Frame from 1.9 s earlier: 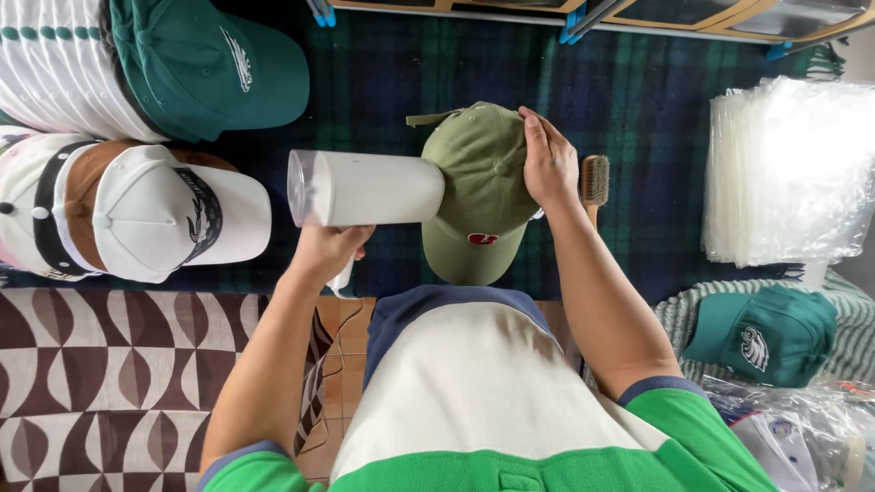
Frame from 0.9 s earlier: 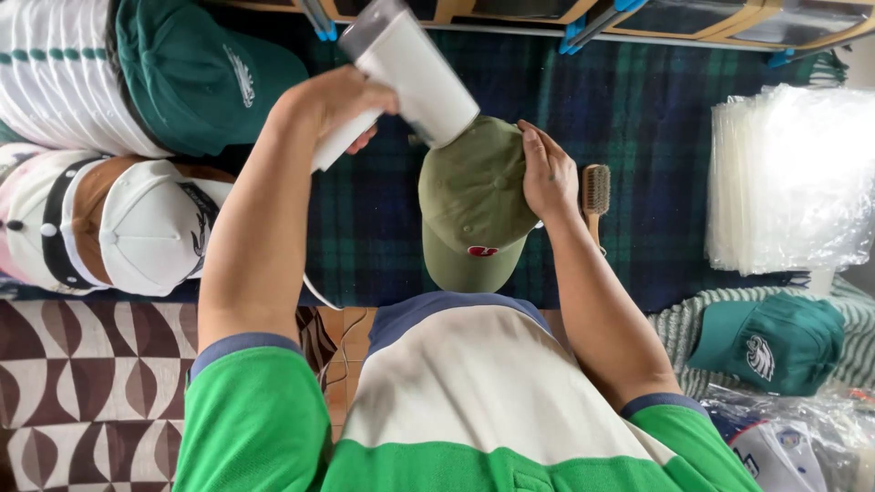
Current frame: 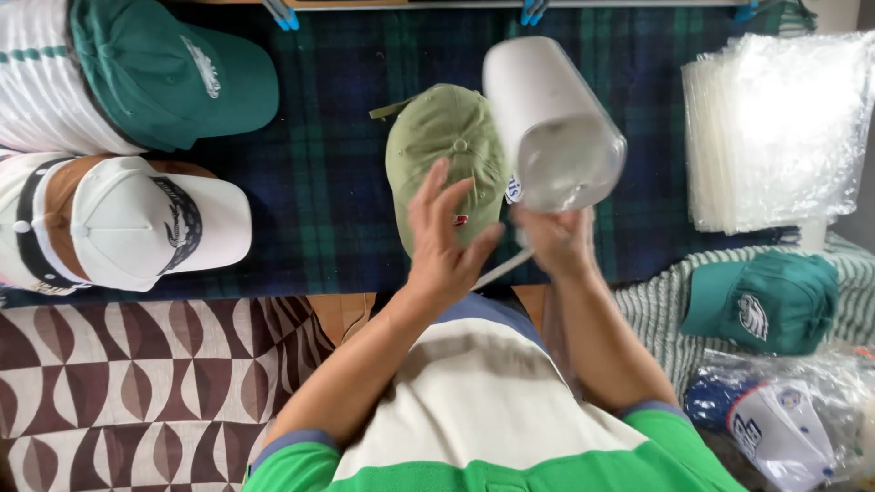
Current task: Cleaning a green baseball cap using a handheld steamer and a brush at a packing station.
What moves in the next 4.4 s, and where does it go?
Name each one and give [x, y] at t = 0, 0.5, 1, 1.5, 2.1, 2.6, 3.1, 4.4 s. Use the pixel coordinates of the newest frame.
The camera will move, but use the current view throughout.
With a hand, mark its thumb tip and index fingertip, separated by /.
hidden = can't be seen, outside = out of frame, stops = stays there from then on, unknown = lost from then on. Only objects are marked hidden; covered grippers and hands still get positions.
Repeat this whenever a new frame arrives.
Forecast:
white handheld steamer: [550, 126] [578, 121] [505, 80] [478, 29] [584, 119] [530, 111] [559, 73] [541, 165]
left hand: [499, 227]/[470, 180] [424, 237]/[418, 229] [387, 192]/[369, 164] [425, 93]/[443, 108] [436, 80]/[440, 90] [430, 98]/[442, 100] [456, 111]/[454, 87] [454, 98]/[450, 79]
right hand: [524, 217]/[528, 204] [572, 176]/[588, 166] [532, 148]/[531, 111] [513, 74]/[513, 44] [593, 156]/[588, 150] [545, 175]/[561, 146] [576, 101]/[574, 108] [533, 220]/[554, 205]

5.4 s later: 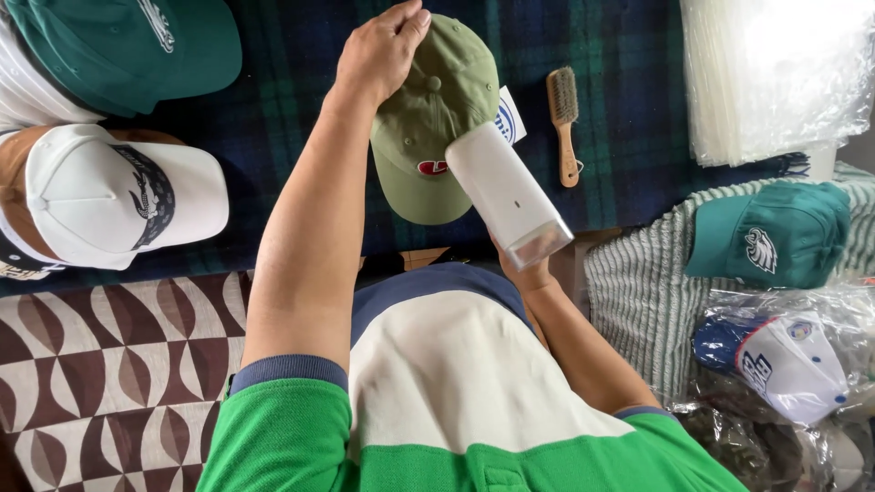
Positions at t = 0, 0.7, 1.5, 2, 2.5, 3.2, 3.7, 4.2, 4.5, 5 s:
white handheld steamer: [507, 194] [556, 107] [511, 216] [352, 196] [471, 210] [395, 206] [350, 216] [369, 235] [371, 240] [483, 220]
left hand: [423, 15]/[416, 0] [387, 7]/[400, 24] [377, 182]/[389, 185] [381, 189]/[392, 193] [379, 187]/[388, 188] [448, 264]/[442, 226] [381, 297]/[368, 253] [405, 300]/[392, 275] [436, 298]/[426, 270] [512, 289]/[510, 249]
right hand: [496, 218]/[504, 205] [543, 154]/[542, 158] [525, 247]/[536, 238] [392, 232]/[400, 189] [493, 245]/[508, 230] [449, 268]/[446, 231] unknown

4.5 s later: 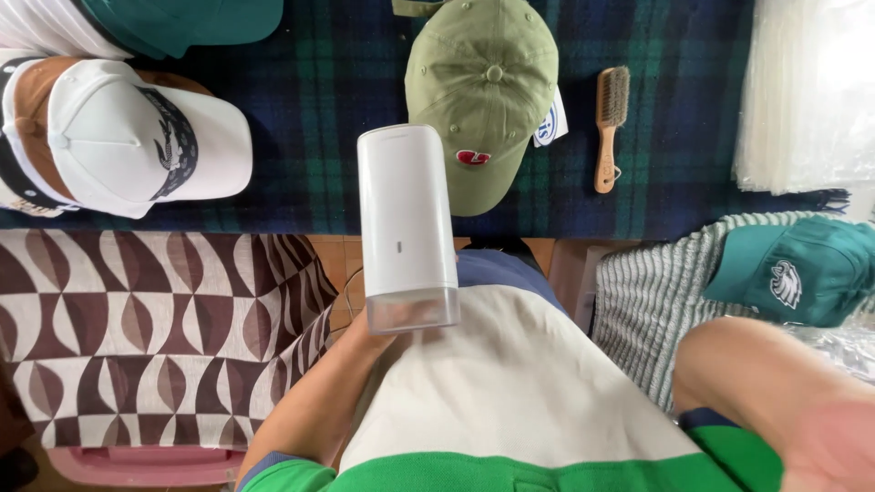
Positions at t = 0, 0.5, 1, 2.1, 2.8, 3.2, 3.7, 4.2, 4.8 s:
white handheld steamer: [406, 225] [525, 223] [562, 195] [556, 198] [566, 82] [648, 50] [645, 36] [668, 125] [358, 60]
left hand: [466, 294]/[459, 264] [549, 297]/[552, 256] [416, 174]/[423, 167] [411, 178]/[421, 181] [447, 35]/[457, 6] [449, 17]/outside [458, 16]/outside [400, 47]/[394, 29] [379, 166]/[371, 117]
right hand: [575, 320]/[582, 228] [532, 268]/[558, 217] [554, 231]/[569, 218] [571, 236]/[584, 216] [553, 155]/[579, 117] [619, 118]/[622, 113] [620, 107]/[625, 110] [629, 180]/[627, 178] [352, 195]/[376, 182]

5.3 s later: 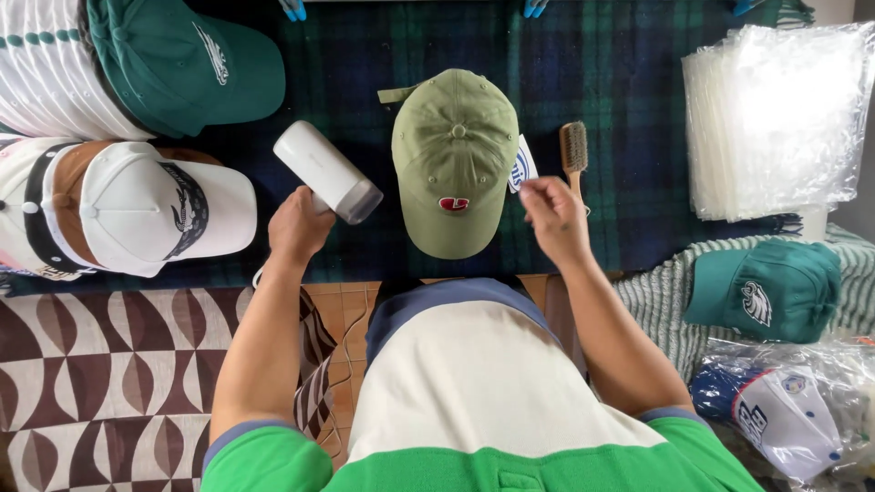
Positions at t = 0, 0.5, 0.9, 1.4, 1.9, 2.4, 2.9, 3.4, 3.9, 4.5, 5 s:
white handheld steamer: [325, 171] [295, 158] stops
wooden brush: [574, 167] [564, 169] [545, 82] [530, 56] [528, 131] [482, 90] [538, 152] [514, 82] [440, 134] [486, 110] [419, 36]
left hand: [326, 219]/[311, 206] [378, 222]/[354, 206] [434, 118]/[428, 79] [384, 111]/[379, 92] [405, 211]/[410, 206] [405, 217]/[411, 216] [404, 215]/[410, 218] [404, 209]/[410, 212] [464, 174]/[461, 148] [458, 123]/[421, 132] [407, 64]/[386, 79]
right hand: [516, 193]/[514, 188] [557, 201]/[575, 193] [523, 120]/[531, 109] [528, 106]/[548, 70] [537, 150]/[536, 140] [512, 128]/[508, 112] [541, 176]/[537, 166] [534, 116]/[525, 106] [468, 180]/[477, 153] [459, 184]/[459, 163] [473, 172]/[471, 157]

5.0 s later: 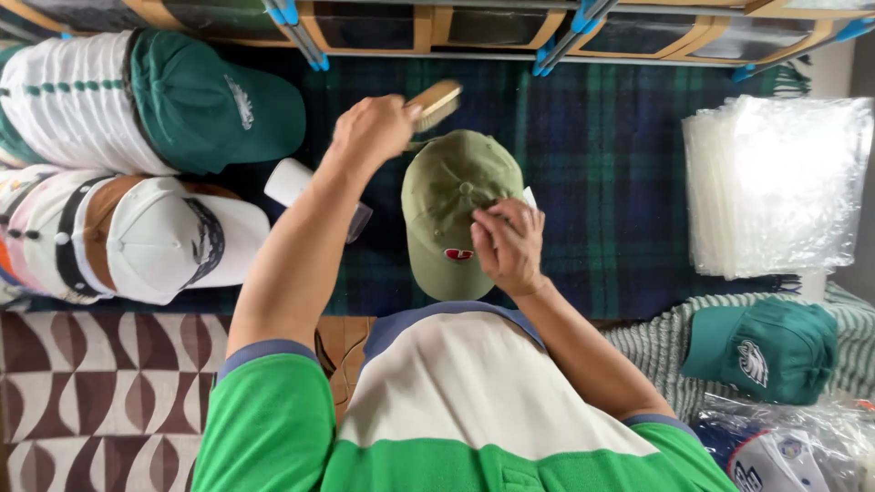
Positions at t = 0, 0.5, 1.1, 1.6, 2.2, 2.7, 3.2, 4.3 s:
wooden brush: [429, 107] [403, 166] [392, 151] [411, 144] [421, 171] [452, 197] [374, 240] [420, 254]
left hand: [418, 121]/[398, 132] [385, 188]/[388, 211] [391, 157]/[374, 172] [402, 129]/[379, 141] [403, 198]/[392, 214] [441, 238]/[429, 247] [383, 265]/[391, 276] [394, 263]/[407, 263]
right hand: [475, 226]/[473, 212] [490, 192]/[502, 159] [490, 194]/[506, 162] [487, 196]/[502, 172] [492, 184]/[497, 158] [503, 184]/[499, 161] [459, 244]/[458, 235] [436, 282]/[445, 278]

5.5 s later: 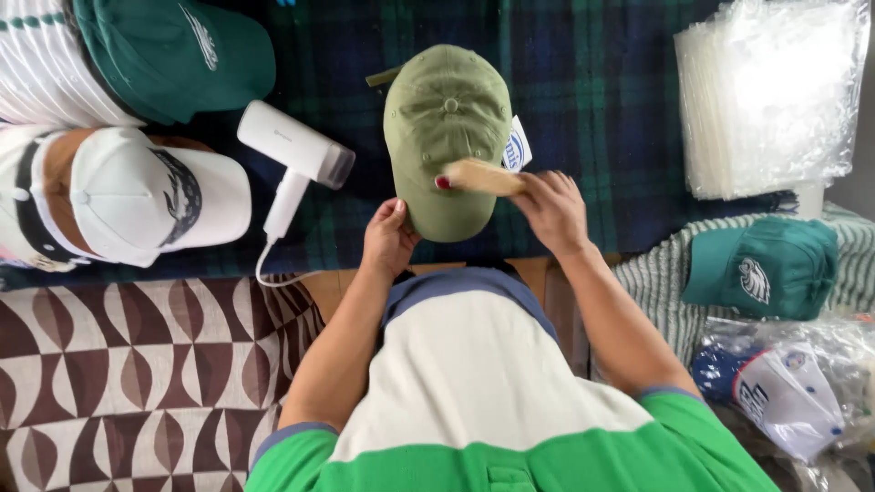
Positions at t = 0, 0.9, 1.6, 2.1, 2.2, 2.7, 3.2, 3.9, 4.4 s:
olive green baseball cap: [447, 139] [447, 139] [447, 139] [447, 139] [447, 143] [449, 60] [443, 40] [460, 195] [449, 182]
wooden brush: [492, 179] [527, 164] [598, 117] [583, 140] stops
left hand: [401, 205]/[406, 205] [413, 77]/[412, 56] [393, 71]/[407, 70] [380, 115]/[385, 109] [382, 106]/[391, 100] [374, 28]/[389, 22] [373, 30]/[380, 43] [391, 178]/[388, 173] [382, 175]/[385, 171]
right hand: [514, 191]/[521, 187] [527, 202]/[522, 204] [586, 156]/[594, 141] [522, 98]/[512, 97] [518, 98]/[499, 106] outside/[494, 16] outside/[502, 11] [529, 149]/[525, 149] [512, 188]/[516, 148]

